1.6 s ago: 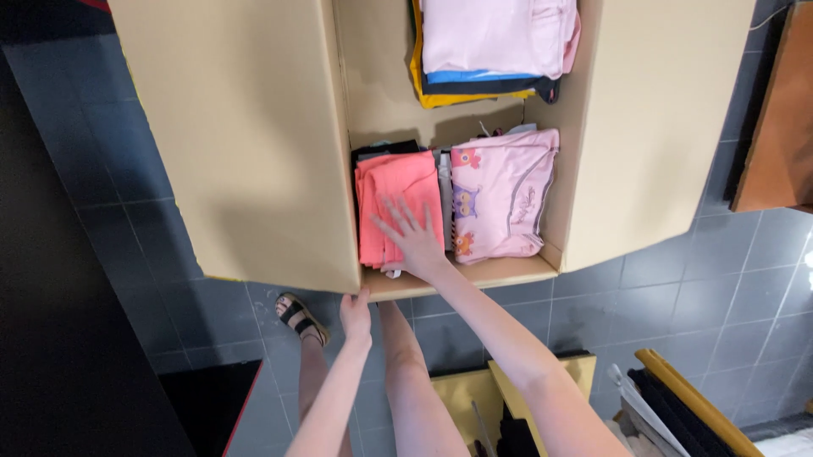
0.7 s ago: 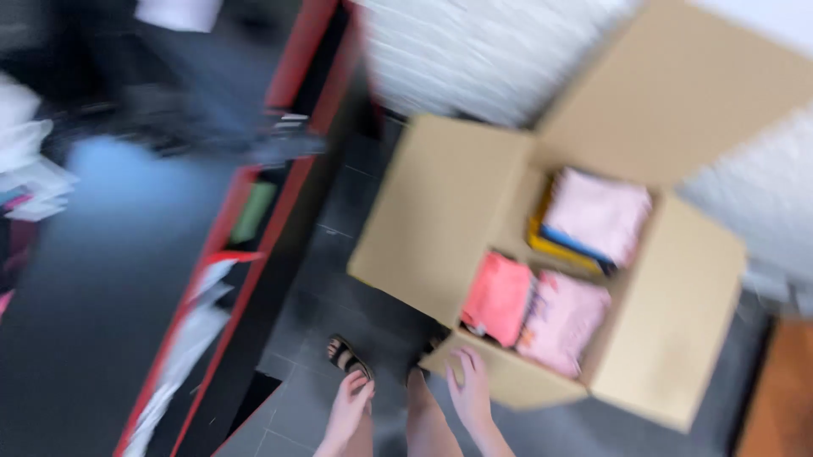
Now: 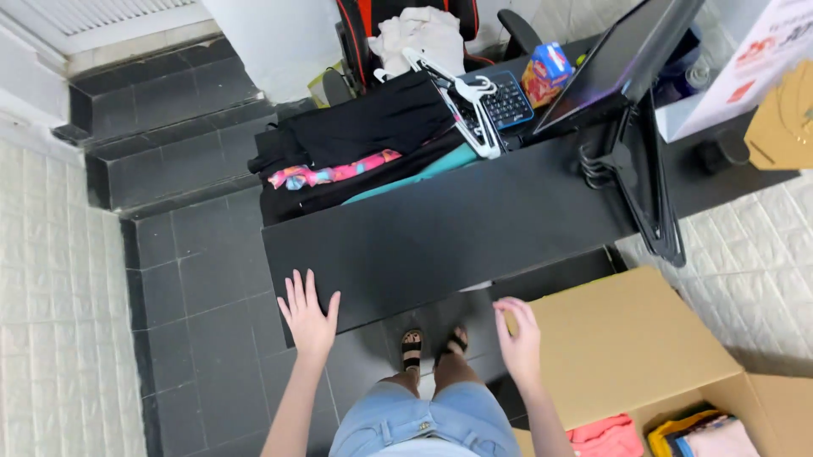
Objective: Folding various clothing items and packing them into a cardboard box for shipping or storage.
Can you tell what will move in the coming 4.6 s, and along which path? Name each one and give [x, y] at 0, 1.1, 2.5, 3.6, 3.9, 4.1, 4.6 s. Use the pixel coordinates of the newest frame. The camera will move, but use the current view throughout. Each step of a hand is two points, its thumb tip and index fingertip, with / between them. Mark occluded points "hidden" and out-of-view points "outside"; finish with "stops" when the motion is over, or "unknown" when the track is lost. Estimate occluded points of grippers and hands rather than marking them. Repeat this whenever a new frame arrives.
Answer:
black leggings: [356, 127] [356, 127] [269, 245] hidden hidden [351, 230] [372, 241]
white plastic hanger: [462, 99] [453, 77] [334, 137] [604, 163] [712, 197] [692, 179] [667, 150]
left hand: [337, 295]/[309, 272] [329, 301]/[308, 280] [203, 284]/[196, 268] unknown
right hand: [499, 312]/[494, 310] [463, 143]/[480, 127] [407, 230]/[416, 202] [571, 269]/[595, 268] [659, 283]/[670, 286] [686, 280]/[699, 261] [653, 240]/[652, 220]

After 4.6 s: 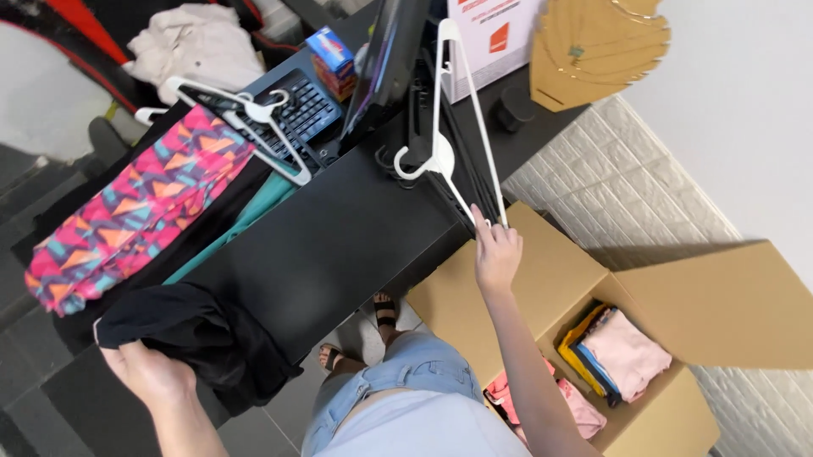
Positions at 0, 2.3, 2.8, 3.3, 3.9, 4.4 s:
black leggings: [203, 336] hidden hidden hidden [251, 381] [208, 446]
white plastic hanger: [460, 137] [442, 163] stops
white promotional sign: [489, 32] outside outside outside [395, 187] hidden
right hand: [480, 229]/[471, 212] [478, 46]/[484, 10] [472, 54]/[497, 25] [440, 90]/[470, 65] [215, 428]/[195, 430] outside

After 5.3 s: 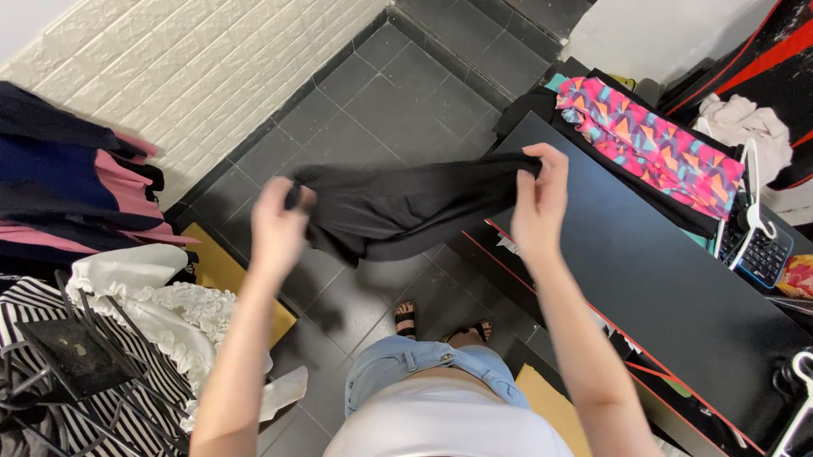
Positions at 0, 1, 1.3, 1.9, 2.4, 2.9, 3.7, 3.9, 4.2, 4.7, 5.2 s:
black leggings: [406, 206] [430, 218] [398, 166] [406, 170] [426, 216] [431, 233] [435, 225] [449, 231] [468, 202] [593, 180] [623, 252]
left hand: [305, 214]/[316, 194] [271, 185]/[250, 176] [303, 104]/[283, 102] [391, 172]/[398, 131] [391, 207]/[403, 189] [385, 239]/[383, 226] [397, 237]/[385, 207] [376, 231]/[377, 215] [386, 245]/[367, 218] [400, 146]/[393, 145] [570, 157]/[566, 145]
right hand: [518, 179]/[510, 158] [597, 238]/[591, 230] [492, 131]/[501, 115] [408, 158]/[433, 147] [454, 183]/[442, 176] [484, 209]/[468, 218] [434, 190]/[436, 187] [448, 183]/[458, 180] [488, 154]/[497, 121] [801, 139]/outside [795, 322]/[812, 326]

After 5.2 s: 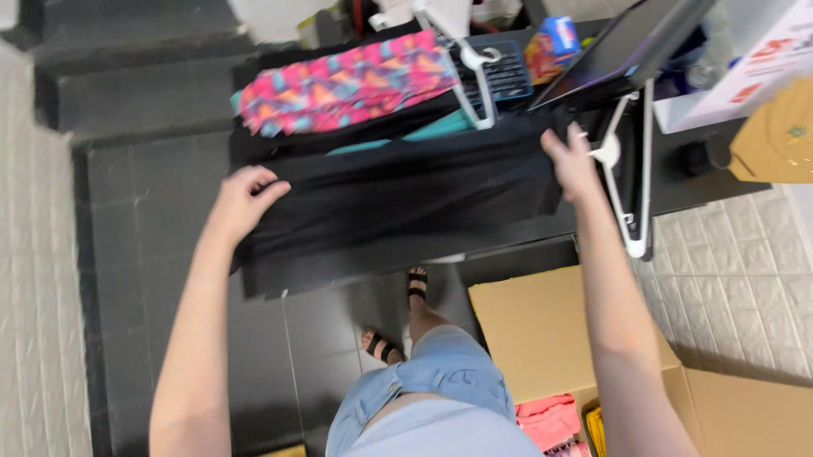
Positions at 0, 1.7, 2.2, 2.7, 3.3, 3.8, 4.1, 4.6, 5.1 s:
black leggings: [404, 203] [474, 218] [451, 211] [443, 168] [422, 171] [429, 179] [438, 180] [429, 166] [439, 178]
left hand: [285, 187]/[274, 179] [258, 245]/[253, 256] [207, 254]/[198, 267] [349, 135]/[334, 110] [483, 166]/[476, 123] [455, 175]/[446, 158] [412, 155]/[406, 154] [295, 107]/[326, 109] [463, 114]/[470, 115]

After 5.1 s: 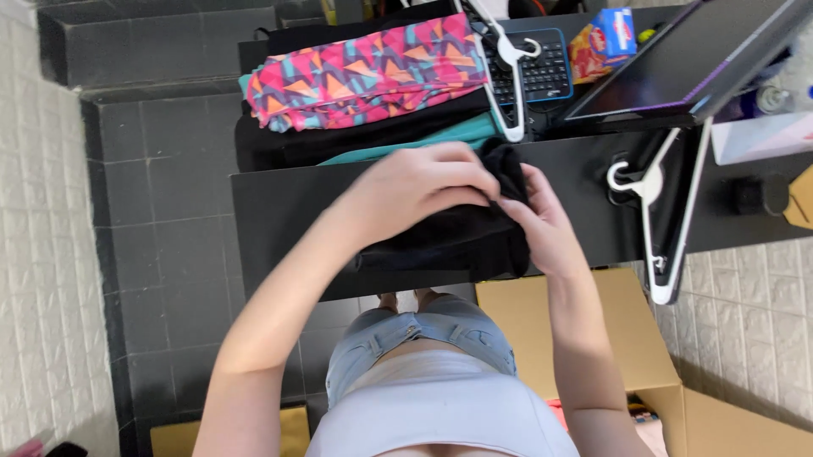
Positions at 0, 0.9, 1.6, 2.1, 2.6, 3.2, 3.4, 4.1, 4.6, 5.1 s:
black leggings: [451, 235] [481, 225] [405, 171] [422, 211] [433, 225] [427, 235] [428, 229] [418, 218] [413, 217] [416, 223]
left hand: [484, 196]/[492, 197] [542, 137]/[543, 121] [373, 232]/[327, 205] [292, 276]/[306, 245] [328, 232]/[324, 226] [310, 206]/[311, 200] [391, 253]/[394, 220] [453, 218]/[465, 203] [437, 217]/[426, 194] [360, 231]/[333, 228]
right hand: [502, 200]/[506, 167] [518, 198]/[548, 161] [411, 131]/[441, 91] [547, 174]/[575, 162] [553, 198]/[571, 184] [540, 222]/[568, 222] [523, 232]/[561, 230] [502, 210]/[505, 187] [457, 229]/[460, 197] [454, 235]/[453, 201]

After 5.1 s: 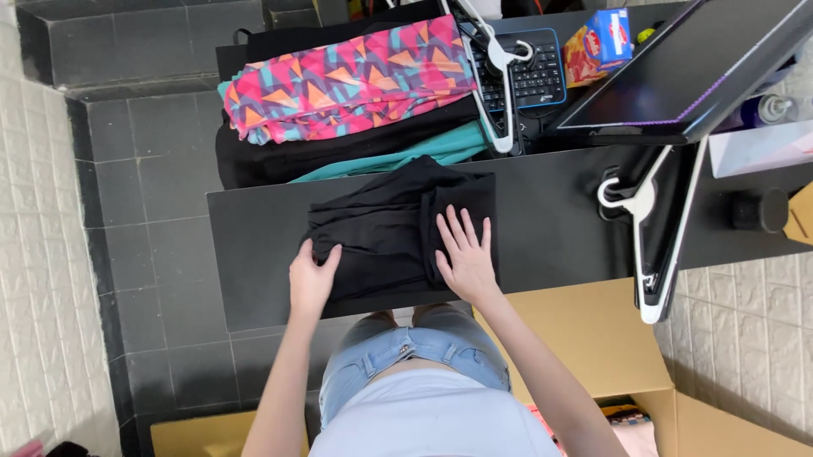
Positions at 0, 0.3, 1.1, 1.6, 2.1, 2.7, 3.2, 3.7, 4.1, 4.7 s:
black leggings: [400, 235] [406, 230] [411, 233] [408, 245] [408, 245] [408, 245] [408, 245] [398, 236] [423, 264] [506, 357]
white plastic hanger: [490, 67] [490, 67] [490, 67] [490, 67] [480, 54] [479, 59] [472, 68] [476, 58] stops
left hand: [339, 248]/[312, 243] [362, 227]/[351, 197] [445, 258]/[449, 201] [412, 193]/[418, 186] [431, 118]/[431, 100] [445, 104]/[443, 105] [438, 114]/[437, 112] [383, 207]/[355, 192] [431, 235]/[429, 218] [526, 357]/[526, 342]
right hand: [436, 251]/[435, 217] [421, 253]/[416, 217] [455, 258]/[463, 228] [510, 137]/[504, 135] [485, 85]/[479, 83] [499, 101]/[493, 88] [505, 109]/[502, 87] [433, 223]/[461, 201] [455, 267]/[469, 249] [512, 455]/[512, 437]

